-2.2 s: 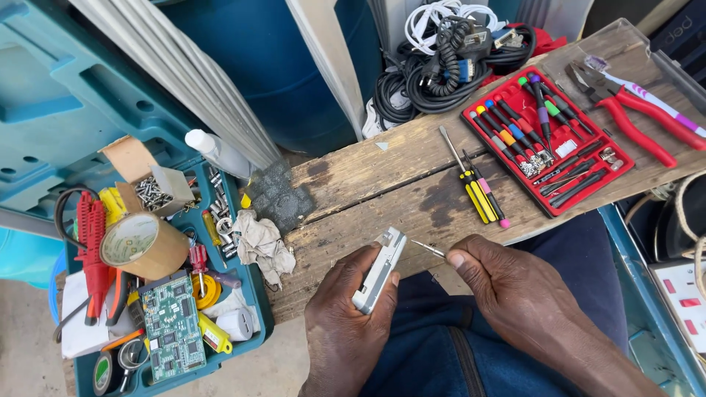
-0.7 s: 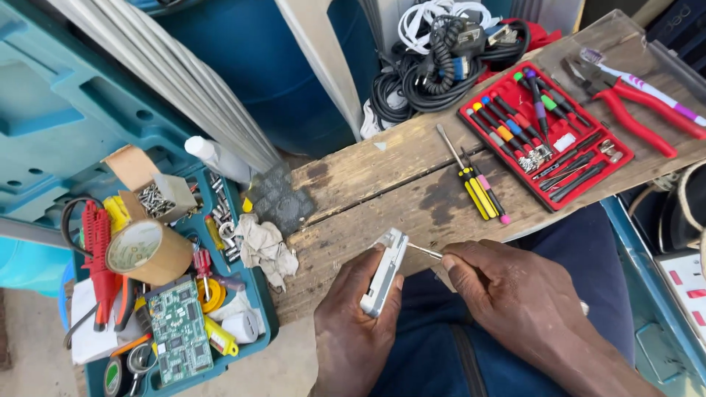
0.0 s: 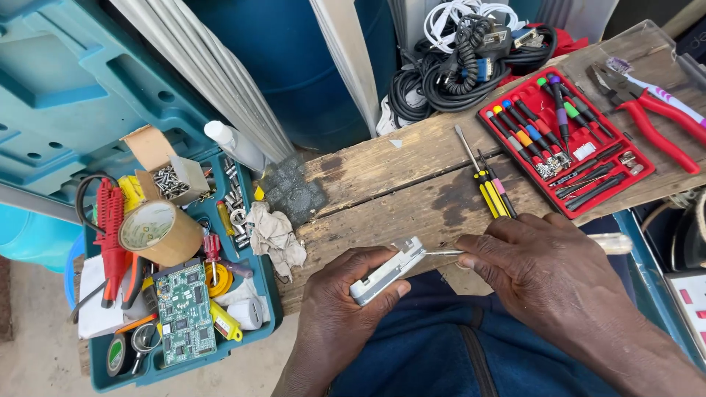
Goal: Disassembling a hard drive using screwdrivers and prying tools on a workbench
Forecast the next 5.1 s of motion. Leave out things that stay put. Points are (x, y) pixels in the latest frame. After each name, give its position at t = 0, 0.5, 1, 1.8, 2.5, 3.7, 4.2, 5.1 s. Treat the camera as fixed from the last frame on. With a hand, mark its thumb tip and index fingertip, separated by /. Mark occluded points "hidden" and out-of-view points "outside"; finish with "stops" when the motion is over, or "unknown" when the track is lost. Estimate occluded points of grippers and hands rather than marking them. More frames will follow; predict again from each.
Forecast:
silver hard drive: (388, 271) (396, 275) (404, 281) (405, 282) (346, 256) (358, 257) (372, 261) (399, 267)
long clear-handled screwdriver: (455, 253) (450, 250) (459, 264) (459, 265) (442, 245) (434, 258) (422, 265) (436, 275)
left hand: (405, 284)/(399, 253) (427, 304)/(405, 260) (433, 303)/(412, 271) (435, 308)/(414, 270) (330, 237)/(329, 265) (333, 216)/(331, 259) (355, 220)/(339, 262) (385, 231)/(370, 268)
right hand: (478, 265)/(458, 247) (490, 262)/(472, 243) (490, 262)/(499, 270) (471, 261)/(507, 274) (454, 251)/(445, 239) (445, 267)/(435, 251) (455, 281)/(430, 259) (447, 275)/(442, 281)

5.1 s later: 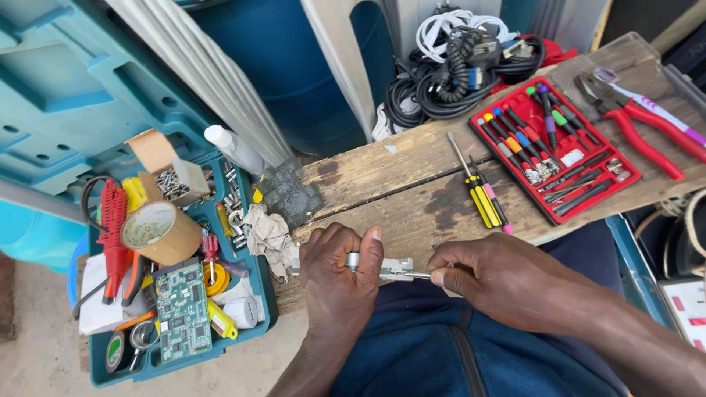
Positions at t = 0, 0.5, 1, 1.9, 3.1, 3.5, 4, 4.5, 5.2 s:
silver hard drive: (387, 267) (358, 258) (374, 226) (372, 230) (369, 225) (376, 225) (379, 224) (390, 232) (402, 239)
long clear-handled screwdriver: (425, 276) (403, 272) (420, 245) (407, 252) (415, 236) (417, 240) (406, 243) (428, 230) (421, 219)
left hand: (375, 232)/(359, 267) (339, 211)/(334, 242) (404, 271)/(344, 190) (395, 269)/(353, 184) (400, 271)/(353, 184) (409, 265)/(353, 186) (414, 254)/(352, 186) (418, 265)/(372, 194) (416, 282)/(393, 199)
right hand: (435, 276)/(431, 282) (412, 278)/(400, 270) (430, 250)/(429, 259) (415, 255)/(407, 263) (430, 247)/(423, 237) (424, 253)/(418, 241) (413, 252)/(406, 237) (410, 232)/(404, 224) (422, 235)/(428, 237)

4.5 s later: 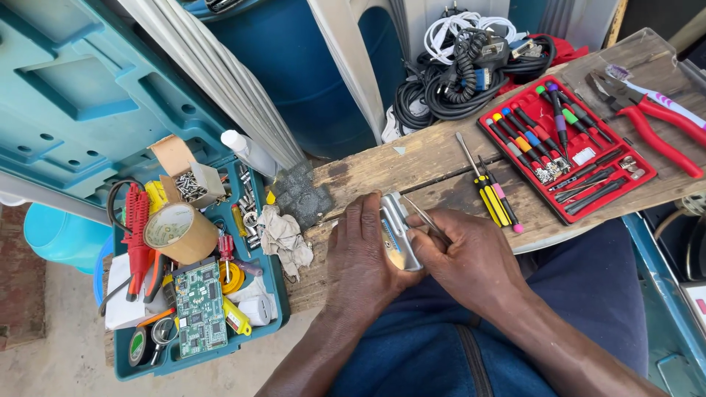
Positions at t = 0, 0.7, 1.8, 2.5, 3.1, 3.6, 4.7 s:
silver hard drive: (397, 232) (409, 239) (414, 246) (422, 264) (392, 266) (340, 240) (363, 243)
long clear-handled screwdriver: (434, 229) (428, 219) (434, 230) (462, 182) (461, 175) (441, 206) (509, 211)
silver sealing tape strip: hidden hidden hidden (440, 212) (413, 208) (388, 226) (449, 231)
left hand: (425, 265)/(379, 195) (423, 281)/(399, 199) (426, 285)/(407, 204) (436, 313)/(427, 224) (404, 324)/(395, 211) (321, 270)/(329, 216) (344, 257)/(339, 233)
right hand: (416, 231)/(410, 224) (428, 235)/(435, 237) (432, 246)/(436, 246) (464, 199)/(470, 191) (442, 193)/(442, 194) (414, 229)/(414, 214) (502, 233)/(497, 227)

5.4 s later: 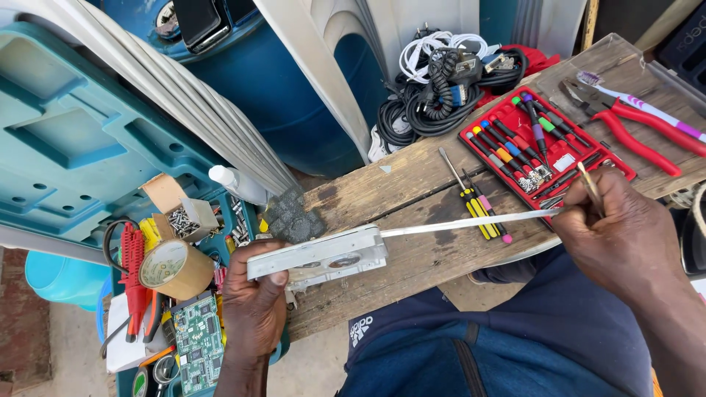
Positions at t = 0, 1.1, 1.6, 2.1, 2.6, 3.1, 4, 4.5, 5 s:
silver hard drive: (320, 257) (238, 225) (125, 192) (144, 178) (168, 187) (57, 207) (425, 205) (442, 237) (412, 241)
long clear-handled screwdriver: (593, 193) (548, 219) (559, 247) (537, 190) (509, 114) (500, 129) (496, 182) (504, 200) (466, 218)
silver sealing tape strip: (469, 223) (412, 220) (398, 248) (453, 225) (476, 137) (431, 188) (344, 286) hidden hidden
left hand: (282, 272)/(271, 249) (200, 251)/(203, 225) (112, 229)/(122, 195) (132, 217)/(138, 181) (72, 230)/(86, 188) outside (363, 250)/(378, 242) (323, 224)/(332, 225) (321, 233)/(306, 200)
right hand: (575, 214)/(580, 218) (538, 245)/(543, 241) (555, 274)/(554, 267) (608, 222)/(632, 230) (519, 125)/(486, 125) (453, 138)/(441, 124) (455, 177)/(449, 195) (478, 210)/(458, 216) (436, 226)/(441, 228)

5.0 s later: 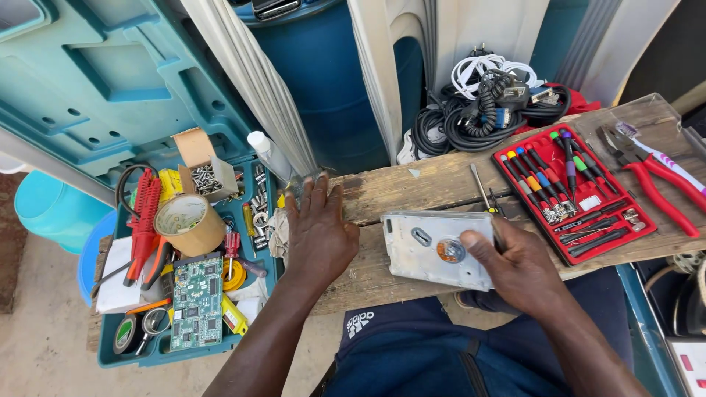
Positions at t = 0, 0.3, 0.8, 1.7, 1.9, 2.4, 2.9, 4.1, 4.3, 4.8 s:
silver hard drive: (438, 248) (396, 239) (408, 256) (409, 246) (409, 247) (399, 250) (385, 264) (381, 266) stops
long clear-handled screwdriver: (496, 237) (436, 276) (445, 303) (483, 269) (485, 270) (483, 275) (435, 285) (415, 274) (414, 275) (447, 322)
left hand: (351, 222)/(341, 187) (361, 215)/(362, 209) (366, 251)/(373, 240) (372, 247)/(366, 247) (373, 246)/(364, 246) (378, 229)/(361, 226) (385, 222)/(366, 217) (379, 223)/(372, 215) stops
right hand: (466, 238)/(467, 242) (438, 258)/(417, 241) (455, 297)/(427, 263) (457, 264)/(459, 227) (456, 265)/(460, 226) (449, 270)/(450, 250) (412, 295)/(397, 267) (394, 272)/(394, 281) (393, 273)/(394, 280) (424, 273)/(423, 276)

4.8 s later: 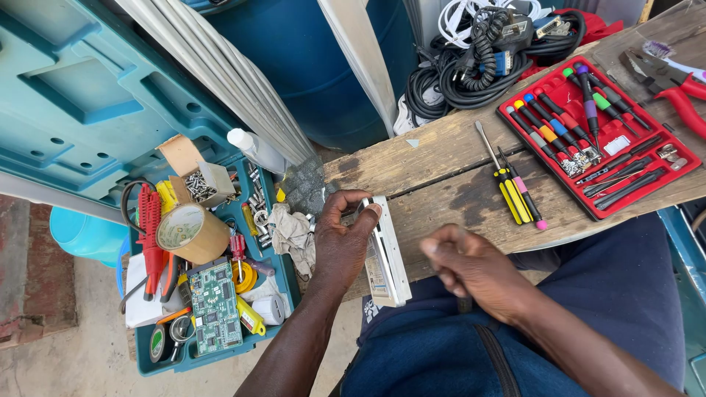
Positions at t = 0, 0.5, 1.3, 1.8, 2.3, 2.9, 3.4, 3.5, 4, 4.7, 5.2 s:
silver hard drive: (385, 253) (395, 223) (386, 220) (401, 224) (404, 229) (399, 227) (383, 227) (377, 229) (373, 233) (368, 226) (359, 199)
long clear-handled screwdriver: (462, 298) (492, 262) (490, 276) (486, 276) (482, 275) (475, 277) (457, 283) (450, 293) (449, 314) (443, 320) (478, 271)
left hand: (376, 205)/(371, 196) (380, 175)/(374, 167) (376, 176)/(367, 167) (391, 185)/(380, 174) (394, 190)/(379, 176) (389, 189)/(377, 179) (374, 188)/(363, 177) (365, 190)/(356, 176) (362, 194)/(354, 180) (351, 193)/(342, 178) (329, 164)/(317, 163)
right hand: (431, 249)/(431, 252) (469, 240)/(474, 250) (493, 289)/(481, 263) (504, 287)/(484, 270) (492, 281)/(498, 294) (481, 289)/(500, 293) (460, 292)/(470, 305) (449, 301)/(453, 306) (438, 326)/(438, 314) (441, 335)/(427, 296) (483, 287)/(473, 261)

